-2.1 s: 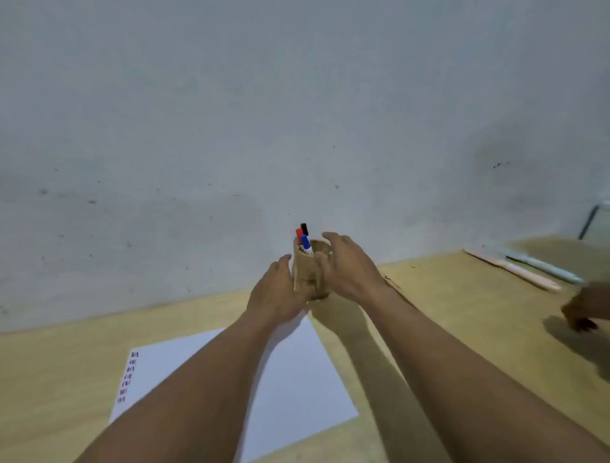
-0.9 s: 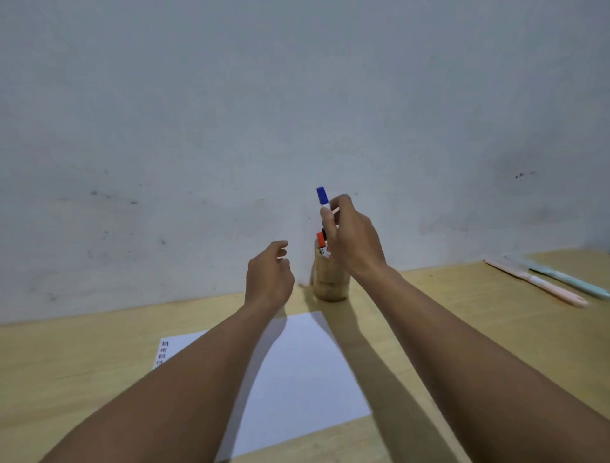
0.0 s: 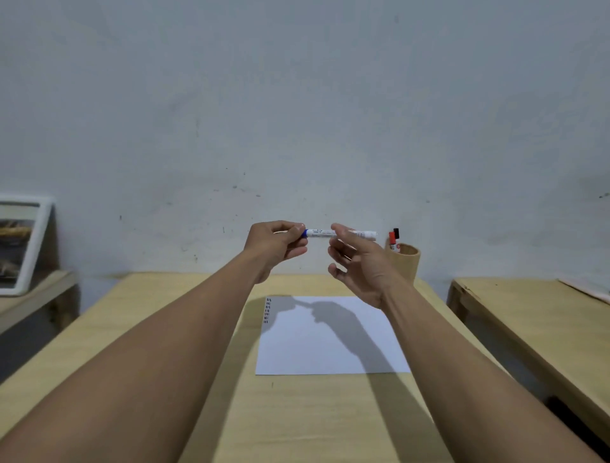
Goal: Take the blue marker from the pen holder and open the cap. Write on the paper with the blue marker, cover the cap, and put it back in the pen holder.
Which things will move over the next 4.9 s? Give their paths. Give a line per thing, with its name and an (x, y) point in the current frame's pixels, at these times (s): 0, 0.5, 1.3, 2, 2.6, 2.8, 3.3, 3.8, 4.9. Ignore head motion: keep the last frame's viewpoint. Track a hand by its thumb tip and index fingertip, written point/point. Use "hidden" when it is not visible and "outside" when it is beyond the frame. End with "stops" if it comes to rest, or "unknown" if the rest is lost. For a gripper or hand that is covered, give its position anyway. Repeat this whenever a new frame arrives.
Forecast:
blue marker: (337, 234) (321, 250) (302, 282) (290, 299) (296, 294) (301, 286) (318, 264) (328, 255) (417, 228)
blue marker cap: (303, 233) (268, 258) (249, 301) (249, 301) (249, 301) (249, 298) (270, 267) (294, 254) (428, 203)
left hand: (302, 228)/(303, 232) (266, 252)/(264, 259) (241, 306)/(236, 298) (245, 319)/(242, 302) (238, 310)/(236, 300) (249, 301)/(249, 282) (263, 261)/(269, 261) (288, 251)/(294, 250) (407, 270)/(377, 247)
right hand: (334, 229)/(331, 231) (301, 252)/(297, 253) (286, 290)/(281, 293) (272, 307)/(276, 320) (275, 301)/(276, 312) (278, 288)/(281, 293) (311, 261)/(306, 266) (315, 250)/(318, 254) (418, 222)/(420, 218)

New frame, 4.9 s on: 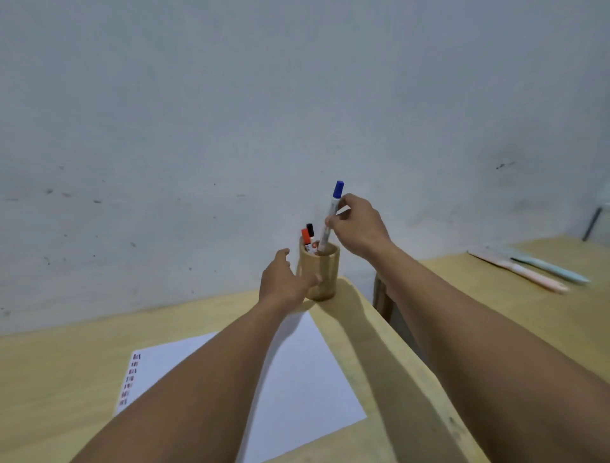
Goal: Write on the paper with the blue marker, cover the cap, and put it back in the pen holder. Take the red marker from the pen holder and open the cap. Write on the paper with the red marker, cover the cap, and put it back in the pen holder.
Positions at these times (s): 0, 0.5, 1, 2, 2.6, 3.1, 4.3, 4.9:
blue marker: (330, 221) (325, 245) (314, 243) stops
blue marker cap: (338, 189) (325, 229) (311, 229) stops
red marker: (310, 248) (310, 248) (307, 246) (299, 239) (240, 215) (210, 236) (156, 355) (157, 354)
red marker cap: (306, 236) (306, 236) (304, 238) (277, 195) (190, 216) (155, 244) (109, 363) (109, 363)
left hand: (323, 277)/(287, 250) (335, 274)/(314, 261) (323, 284)/(313, 262) (244, 212)/(256, 214) (173, 210)/(181, 213) (138, 234)/(151, 250) (71, 385)/(80, 392) (74, 384)/(85, 376)
right hand: (330, 215)/(331, 209) (325, 243)/(332, 238) (312, 243)/(323, 251) (281, 203)/(286, 213) (238, 184)/(227, 210) (159, 239)/(157, 247) (119, 385)/(139, 400) (122, 385)/(139, 398)

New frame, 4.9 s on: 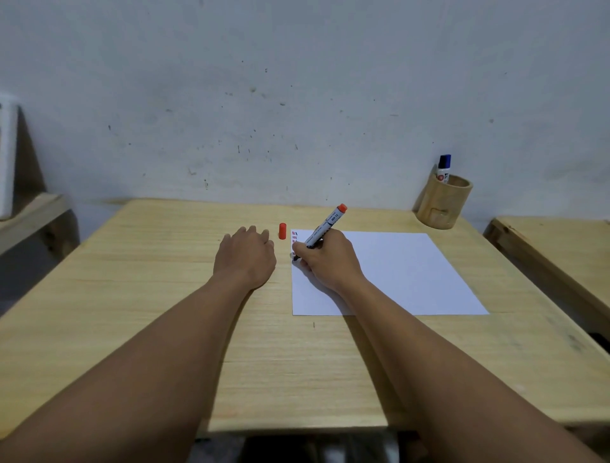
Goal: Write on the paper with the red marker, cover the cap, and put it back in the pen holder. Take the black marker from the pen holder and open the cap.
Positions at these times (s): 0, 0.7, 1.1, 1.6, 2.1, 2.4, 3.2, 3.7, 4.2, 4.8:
red marker: (320, 231) (340, 222) (365, 189) (407, 168) (417, 176) (440, 192) (461, 171) hidden hidden hidden
red marker cap: (282, 231) (280, 226) (308, 198) (359, 170) (390, 156) (426, 156) (461, 152) (443, 162) stops
black marker: (441, 176) (441, 176) (441, 176) (441, 176) (441, 176) (441, 176) (441, 176) (439, 176) (455, 160) (422, 142)
black marker cap: (442, 161) (442, 161) (442, 161) (442, 161) (442, 161) (442, 161) (442, 161) (442, 163) (464, 136) (408, 124)
left hand: (265, 238)/(263, 237) (286, 224)/(287, 215) (305, 191)/(309, 195) (356, 166)/(357, 168) (388, 144)/(393, 139) (430, 141)/(437, 131) (460, 209)/(439, 195) (442, 217)/(439, 200) (444, 214)/(434, 196) (403, 117)/(413, 120)
right hand: (298, 245)/(309, 256) (312, 225)/(316, 231) (345, 185)/(345, 192) (389, 162)/(390, 166) (424, 179)/(418, 183) (441, 182)/(436, 193) (459, 167)/(460, 177) (452, 169)/(451, 179) (468, 147)/(468, 159) (422, 136)/(418, 143)

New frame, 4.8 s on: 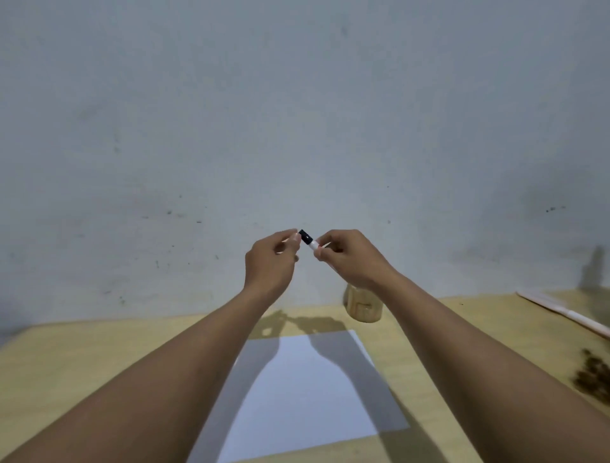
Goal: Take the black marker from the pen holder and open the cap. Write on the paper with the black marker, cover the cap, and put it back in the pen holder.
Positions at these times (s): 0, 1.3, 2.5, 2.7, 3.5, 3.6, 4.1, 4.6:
black marker: (321, 250) (268, 279) (240, 348) (239, 348) (241, 348) (249, 341) (269, 317) (294, 293)
black marker cap: (305, 237) (217, 285) (196, 351) (196, 351) (196, 351) (196, 351) (193, 340) (248, 299)
left hand: (294, 234)/(304, 235) (212, 277)/(216, 289) (182, 377)/(182, 352) (182, 378)/(184, 351) (183, 379)/(184, 352) (177, 375)/(180, 355) (195, 343)/(201, 343) (240, 294)/(248, 296)
right hand: (316, 247)/(315, 252) (239, 281)/(236, 279) (215, 364)/(224, 375) (215, 365)/(226, 379) (218, 365)/(227, 380) (221, 355)/(225, 369) (252, 316)/(247, 328) (284, 288)/(272, 297)

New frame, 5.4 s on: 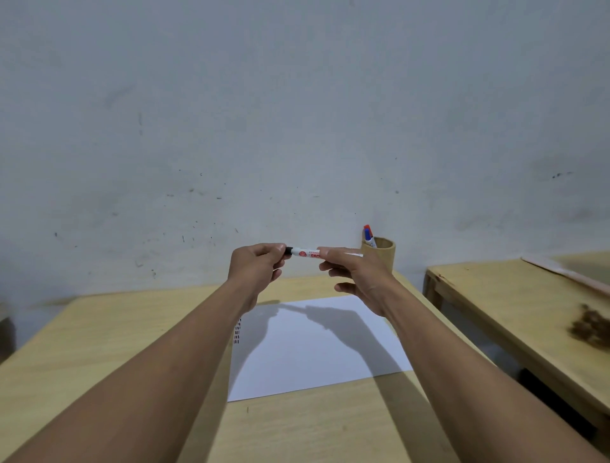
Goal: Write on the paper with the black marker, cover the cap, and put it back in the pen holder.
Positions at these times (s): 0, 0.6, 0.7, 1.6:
black marker: (324, 254) (330, 260) (344, 262) (383, 233)
black marker cap: (287, 251) (308, 246) (321, 239) (386, 217)
left hand: (280, 247)/(286, 249) (305, 238)/(310, 240) (316, 228)/(324, 232) (383, 269)/(370, 253)
right hand: (321, 249)/(317, 252) (331, 259)/(326, 263) (336, 254)/(333, 264) (384, 232)/(385, 236)

